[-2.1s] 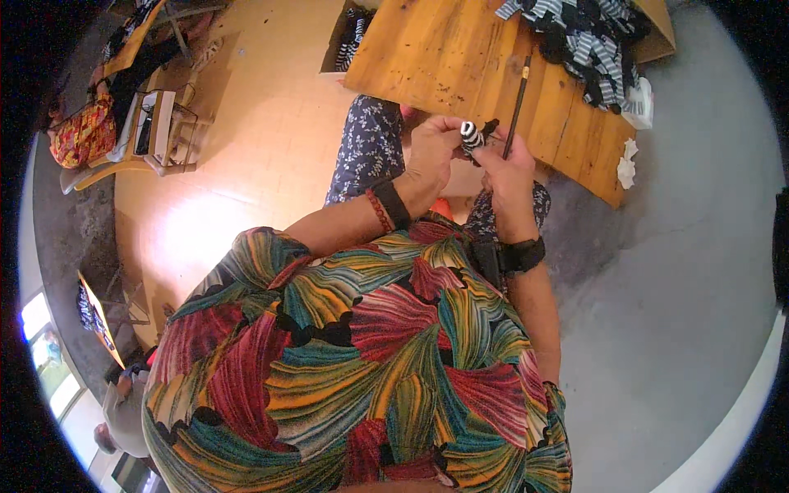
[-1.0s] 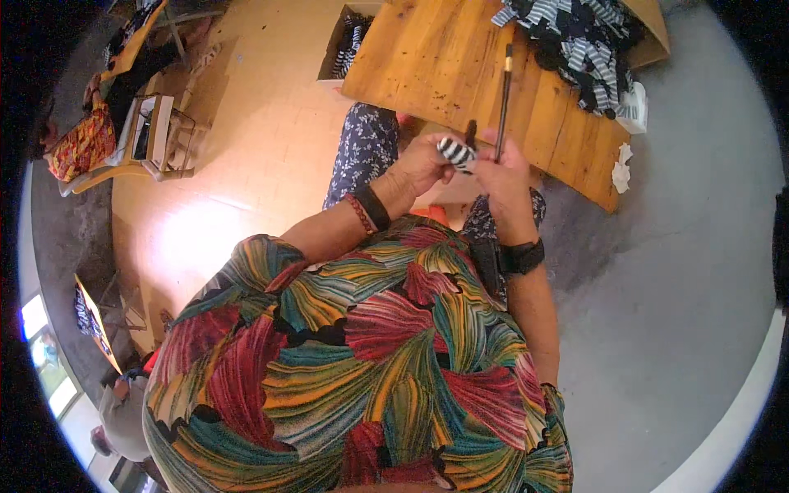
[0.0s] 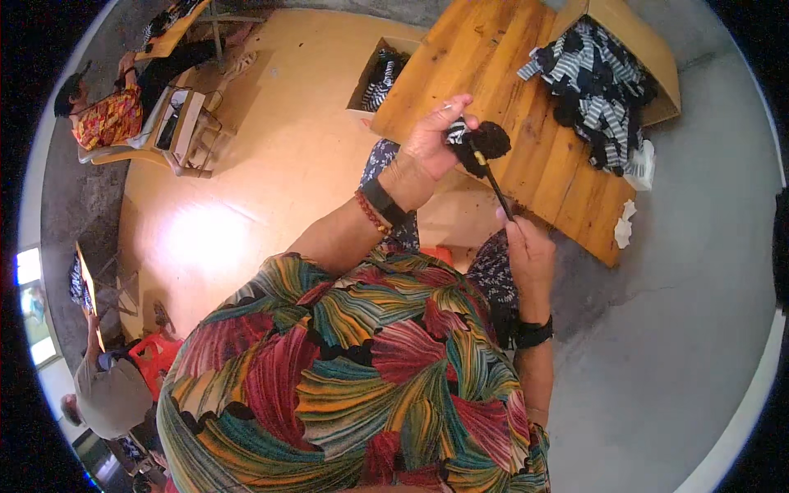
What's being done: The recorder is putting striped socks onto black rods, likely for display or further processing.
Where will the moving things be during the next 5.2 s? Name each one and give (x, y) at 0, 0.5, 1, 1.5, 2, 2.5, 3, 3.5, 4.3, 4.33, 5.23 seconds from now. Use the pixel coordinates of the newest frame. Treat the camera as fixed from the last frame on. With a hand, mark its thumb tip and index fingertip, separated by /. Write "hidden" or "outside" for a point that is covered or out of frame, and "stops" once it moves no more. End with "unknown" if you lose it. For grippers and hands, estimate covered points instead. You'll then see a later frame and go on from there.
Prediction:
black-and-white striped sock with black foot: (473, 139) (468, 142) (463, 124) (466, 138) (480, 118) (478, 103) (476, 92) (470, 126) (470, 132) (470, 132) (476, 129)
thin black rod with gold band: (494, 185) (488, 189) hidden hidden hidden (492, 167) (496, 180) (496, 184) (496, 191) (497, 192) hidden
left hand: (455, 101)/(467, 100) (485, 122)/(484, 115) (493, 138)/(490, 137) (461, 94)/(468, 87) (511, 133)/(504, 122) (490, 118)/(501, 108) (481, 101)/(502, 123) (497, 154)/(497, 146) (467, 87)/(470, 94) (467, 86)/(472, 94) (475, 96)/(492, 109)
right hand: (513, 224)/(517, 233) (498, 215)/(492, 223) (478, 191)/(468, 201) (480, 181)/(479, 188) (494, 179)/(486, 192) (496, 181)/(485, 196) (501, 197)/(494, 210) (487, 180)/(478, 192) (501, 212)/(497, 226) (502, 212)/(498, 226) (491, 186)/(484, 201)

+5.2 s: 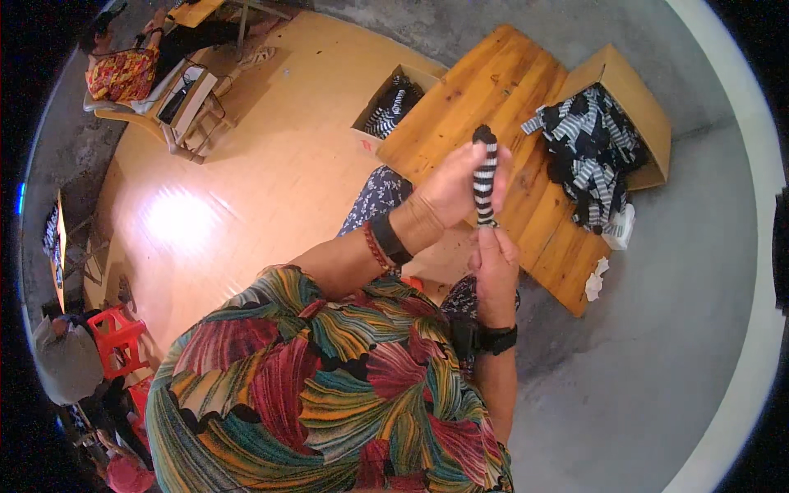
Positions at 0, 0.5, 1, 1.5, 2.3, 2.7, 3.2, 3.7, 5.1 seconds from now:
black-and-white striped sock with black foot: (485, 177) (477, 195) (480, 181) (494, 186) (486, 181) (493, 190) (493, 195) (502, 203) (500, 193)
left hand: (491, 148)/(502, 161) (493, 155)/(488, 164) (497, 159)/(496, 167) (482, 126)/(497, 141) (492, 134)/(505, 140) (485, 145)/(509, 168) (510, 168)/(516, 154) (525, 184)/(547, 157) (513, 149)/(516, 150)
right hand: (484, 230)/(474, 243) (489, 251)/(488, 266) (475, 233)/(466, 252) (486, 249)/(475, 259) (486, 241)/(474, 252) (489, 240)/(478, 251) (492, 250)/(483, 258) (504, 253)/(494, 263) (498, 250)/(486, 261)

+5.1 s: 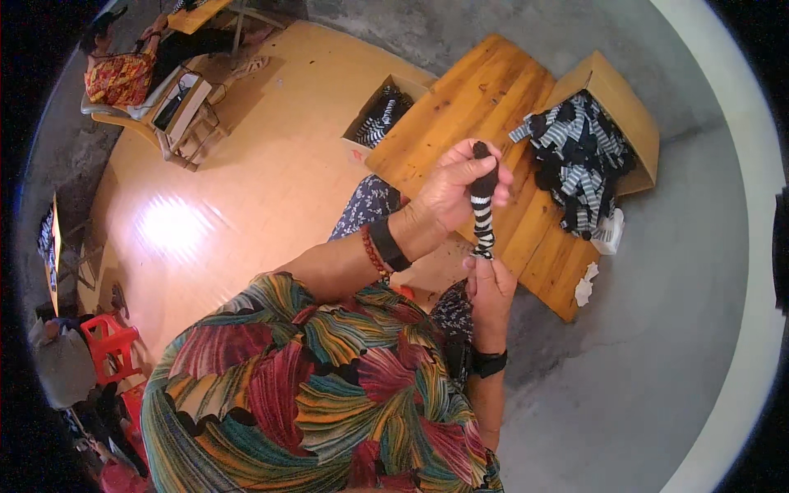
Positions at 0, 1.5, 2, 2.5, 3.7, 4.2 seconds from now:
black-and-white striped sock with black foot: (482, 200) (475, 202) (478, 207) (499, 209) (498, 212) (488, 214)
left hand: (493, 156)/(497, 157) (468, 147)/(478, 159) (476, 151)/(493, 150) (505, 178)/(516, 174) (506, 174)/(506, 190) (490, 167)/(496, 187)

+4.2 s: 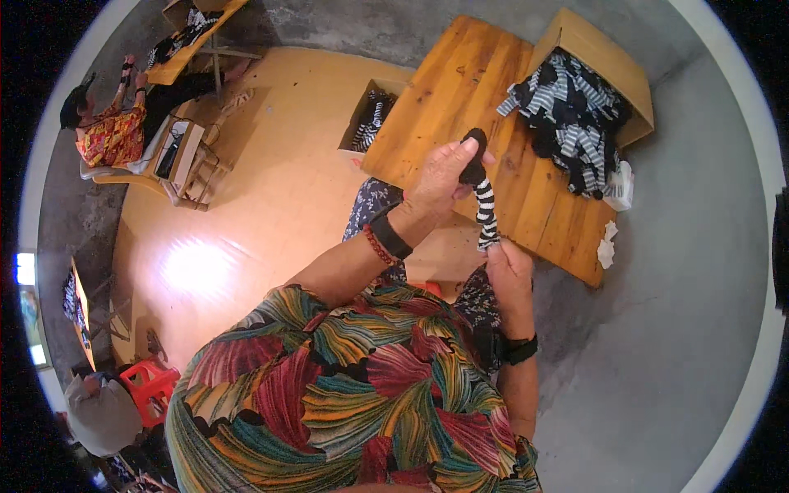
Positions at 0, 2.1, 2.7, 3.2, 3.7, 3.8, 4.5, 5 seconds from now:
left hand: (472, 142)/(484, 161) (486, 144)/(489, 160) (482, 137)/(494, 151) (484, 142)/(486, 147) (481, 132)/(489, 143) (471, 123)/(483, 135) (480, 128)/(495, 142) (489, 137)/(500, 152)
right hand: (492, 247)/(485, 256) (487, 231)/(474, 244) (486, 233)/(475, 246) (485, 237)/(478, 250) (493, 232)/(478, 244) (493, 238)/(478, 250) (497, 235)/(486, 248) (499, 228)/(481, 245)

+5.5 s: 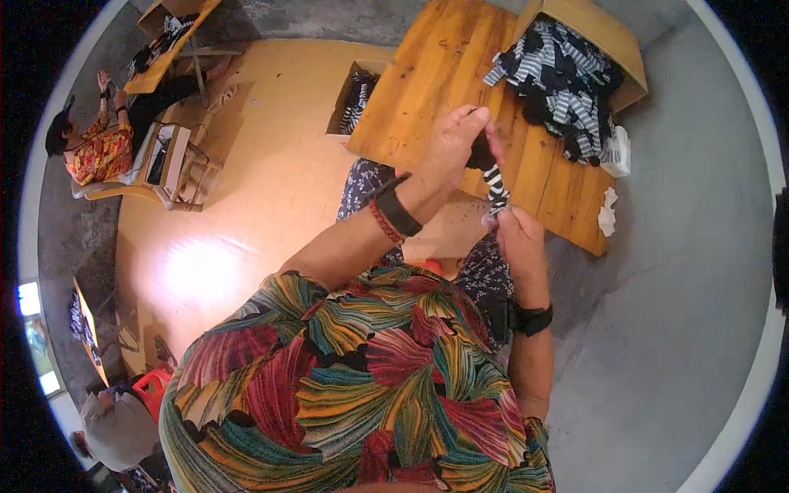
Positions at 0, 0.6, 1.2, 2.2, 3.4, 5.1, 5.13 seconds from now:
black-and-white striped sock with black foot: (489, 169) (499, 169) (495, 176) (484, 179) (461, 196) (462, 216) (462, 216)
left hand: (485, 110)/(490, 128) (492, 142)/(497, 143) (486, 166)/(493, 163) (476, 123)/(484, 137) (439, 132)/(447, 142) (477, 212)/(482, 211) (478, 212)/(482, 213)
right hand: (500, 209)/(492, 222) (507, 208)/(493, 223) (499, 212)/(488, 222) (495, 216)/(488, 231) (480, 242)/(479, 257) (508, 175)/(504, 177) (504, 179)/(499, 182)

